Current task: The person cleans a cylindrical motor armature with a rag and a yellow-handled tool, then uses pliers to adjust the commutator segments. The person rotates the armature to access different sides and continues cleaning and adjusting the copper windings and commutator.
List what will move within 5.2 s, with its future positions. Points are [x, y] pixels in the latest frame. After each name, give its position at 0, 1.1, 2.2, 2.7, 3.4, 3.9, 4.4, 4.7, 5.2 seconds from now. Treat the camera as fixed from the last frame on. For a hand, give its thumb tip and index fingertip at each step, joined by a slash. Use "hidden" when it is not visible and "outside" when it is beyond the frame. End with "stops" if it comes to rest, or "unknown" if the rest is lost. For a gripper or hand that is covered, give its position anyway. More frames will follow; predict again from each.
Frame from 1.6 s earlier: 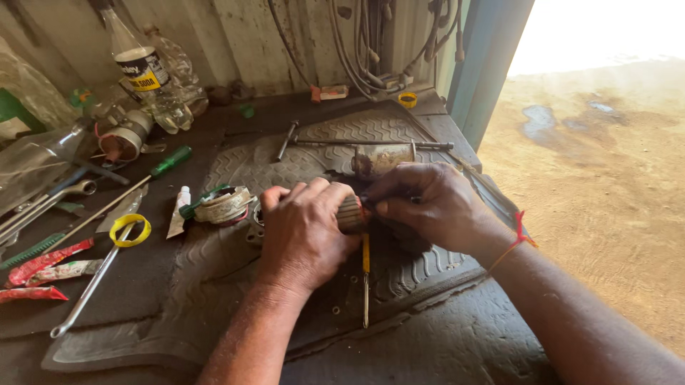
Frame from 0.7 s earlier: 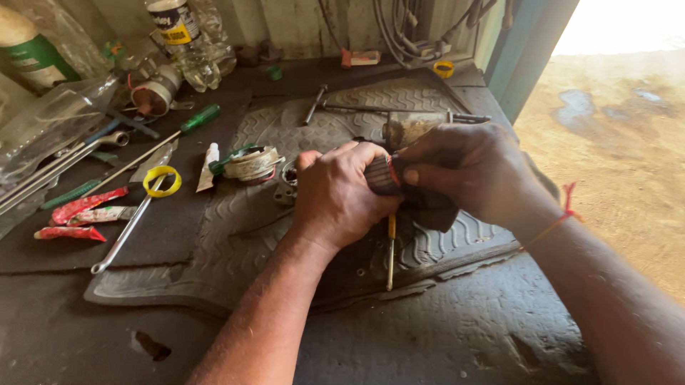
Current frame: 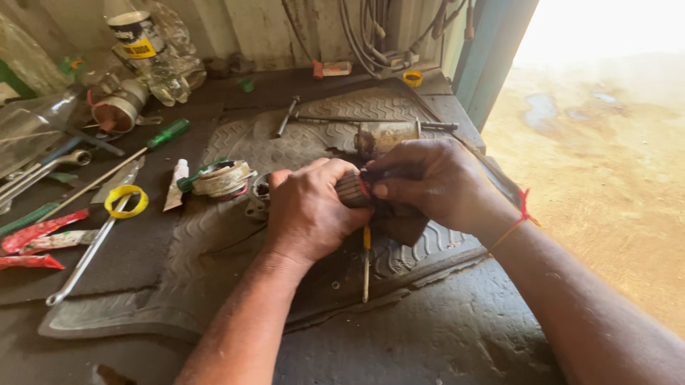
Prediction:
cylindrical motor armature with copper commutator: [346, 190] [356, 194] [346, 191] [345, 179] [345, 191] [347, 194] [345, 200] [348, 200] [349, 204]
dark brown rag: [400, 221] [402, 214] [392, 212] [433, 181] [407, 211] [405, 217] [392, 219] [394, 221] [399, 218]
left hand: [373, 204]/[360, 181] [369, 212]/[358, 177] [366, 198]/[356, 171] [370, 192]/[352, 157] [363, 205]/[352, 175] [363, 210]/[351, 179] [359, 218]/[353, 179] [367, 210]/[350, 191] [367, 215]/[348, 194]
right hand: [380, 192]/[370, 175] [378, 171]/[378, 172] [368, 169]/[368, 172] [454, 127]/[449, 134] [376, 183]/[368, 177] [368, 193]/[365, 188] [366, 199]/[364, 189] [368, 202]/[365, 189] [368, 192]/[366, 186]

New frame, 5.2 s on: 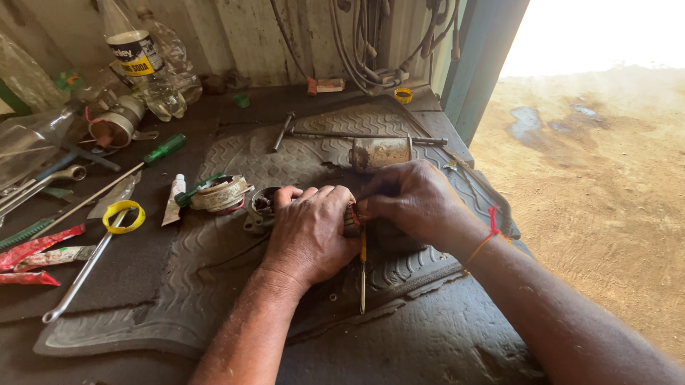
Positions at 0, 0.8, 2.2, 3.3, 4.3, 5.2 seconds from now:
cylindrical motor armature with copper commutator: [347, 220] [348, 222] [335, 243] stops
dark brown rag: [394, 234] [407, 205] hidden hidden hidden [421, 210]
green-handled pliers: [32, 226] [32, 226] [32, 226] [32, 226] [56, 180] [411, 117]
left hand: [364, 231]/[345, 211] [370, 234]/[349, 215] [333, 113]/[320, 101] [48, 212]/[42, 207] [2, 158]/[8, 150] [321, 177]/[293, 138]
right hand: [364, 209]/[362, 204] [403, 169]/[405, 166] [408, 180]/[415, 173] [406, 186]/[412, 176] [400, 184]/[412, 176] [399, 138]/[397, 132]

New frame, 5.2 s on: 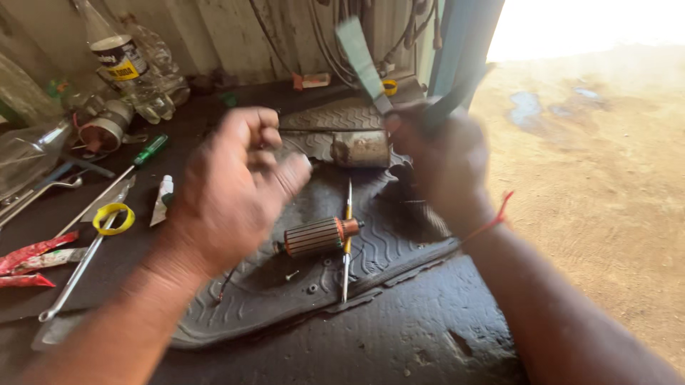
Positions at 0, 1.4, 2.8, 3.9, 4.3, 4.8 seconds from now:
cylindrical motor armature with copper commutator: [316, 236] [512, 305] [488, 306] [487, 307] [491, 309] [488, 296]
green-handled pliers: [401, 102] [657, 292] [603, 305] [607, 306] [613, 309] outside
left hand: [309, 166]/[280, 128] [509, 348]/[520, 289] [488, 349]/[507, 299] [490, 350]/[507, 298] [492, 351]/[506, 298] [477, 335]/[495, 283]
right hand: [391, 124]/[389, 118] [626, 326]/[629, 305] [580, 343]/[584, 326] [580, 341]/[583, 326] [589, 343]/[593, 328] outside

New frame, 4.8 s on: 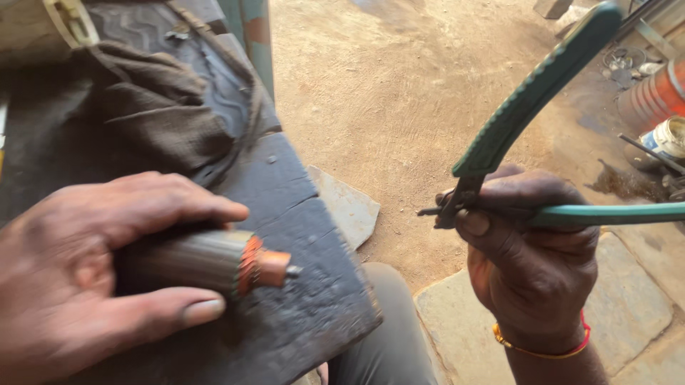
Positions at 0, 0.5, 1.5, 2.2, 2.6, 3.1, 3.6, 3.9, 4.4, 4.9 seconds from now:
cylindrical motor armature with copper commutator: [198, 263] [201, 263] [197, 274] [196, 274] [197, 275] [194, 276] [188, 277] [195, 277] [194, 276] [210, 271]
green-handled pliers: [514, 176] [502, 177] [357, 214] [361, 214] [344, 215] [344, 217] [342, 212] [358, 214] [395, 206] [127, 18]
left hand: [207, 316]/[239, 227] [211, 311]/[228, 219] [210, 326]/[220, 250] [205, 325]/[212, 254] [203, 326]/[211, 253] [201, 329]/[206, 254] [198, 326]/[203, 255] [199, 325]/[206, 252] [196, 322]/[207, 248] [210, 335]/[224, 237]
right hand: [471, 224]/[482, 208] [465, 224]/[480, 205] [340, 265]/[335, 241] [344, 265]/[340, 243] [329, 271]/[324, 242] [327, 270]/[324, 240] [326, 270]/[322, 244] [336, 269]/[335, 241] [391, 253]/[386, 227] [155, 100]/[146, 47]

